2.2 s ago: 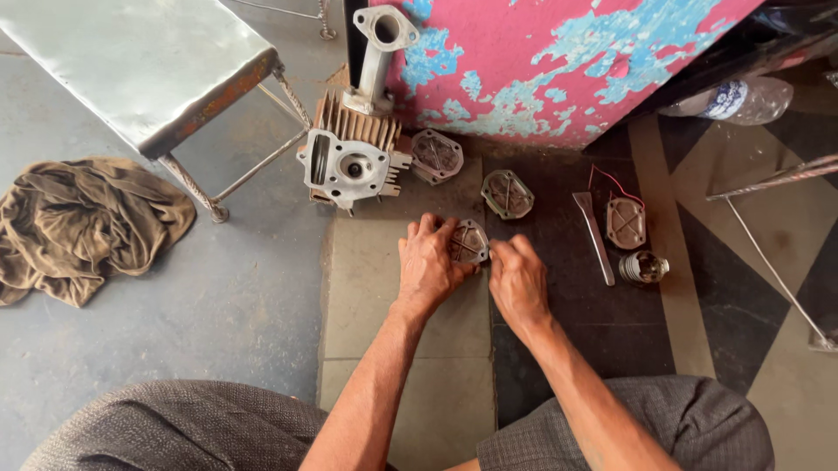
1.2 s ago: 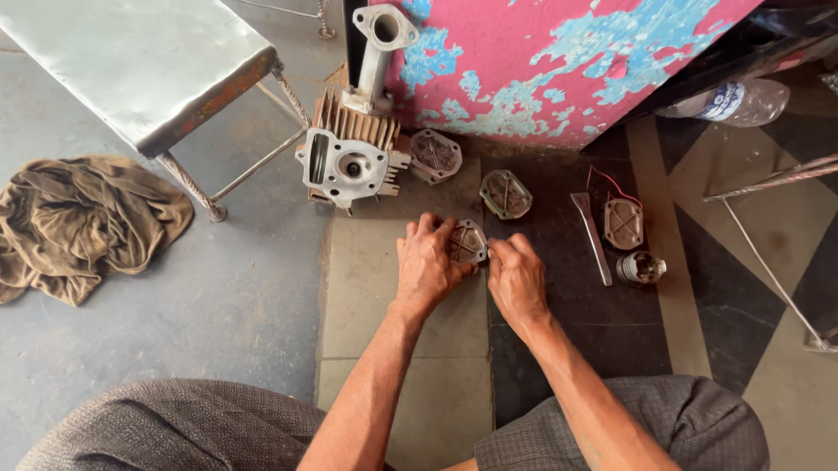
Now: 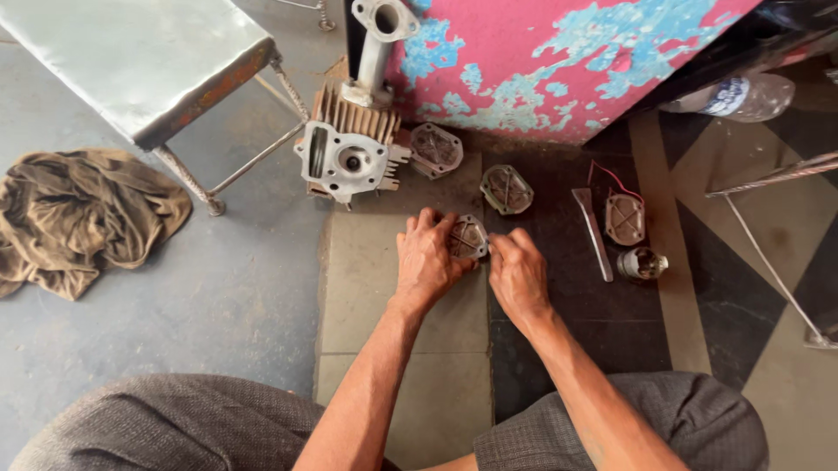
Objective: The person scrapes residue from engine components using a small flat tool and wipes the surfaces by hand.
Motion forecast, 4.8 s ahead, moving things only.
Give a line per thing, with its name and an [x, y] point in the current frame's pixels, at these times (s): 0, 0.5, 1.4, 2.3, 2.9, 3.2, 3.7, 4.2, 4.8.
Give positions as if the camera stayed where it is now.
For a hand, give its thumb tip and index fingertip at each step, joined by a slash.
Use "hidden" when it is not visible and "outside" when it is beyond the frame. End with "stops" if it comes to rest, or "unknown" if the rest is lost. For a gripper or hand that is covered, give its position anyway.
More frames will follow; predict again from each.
left hand: [470, 266]/[456, 218] [469, 266]/[456, 215] [472, 267]/[458, 213] [467, 279]/[465, 202] [458, 271]/[459, 219] stops

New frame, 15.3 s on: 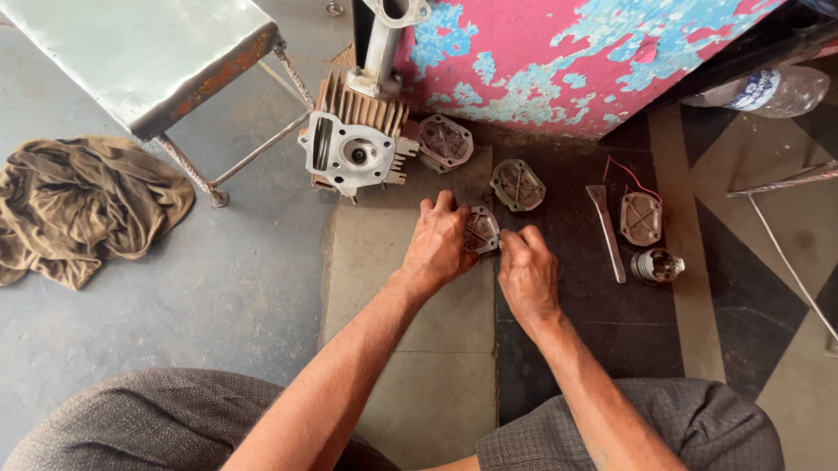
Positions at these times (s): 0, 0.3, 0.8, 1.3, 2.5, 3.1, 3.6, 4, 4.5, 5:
left hand: [468, 259]/[465, 214] [468, 260]/[466, 215] [468, 259]/[465, 218] [467, 260]/[467, 217] [468, 259]/[468, 224] [450, 266]/[472, 216] [485, 270]/[454, 223] stops

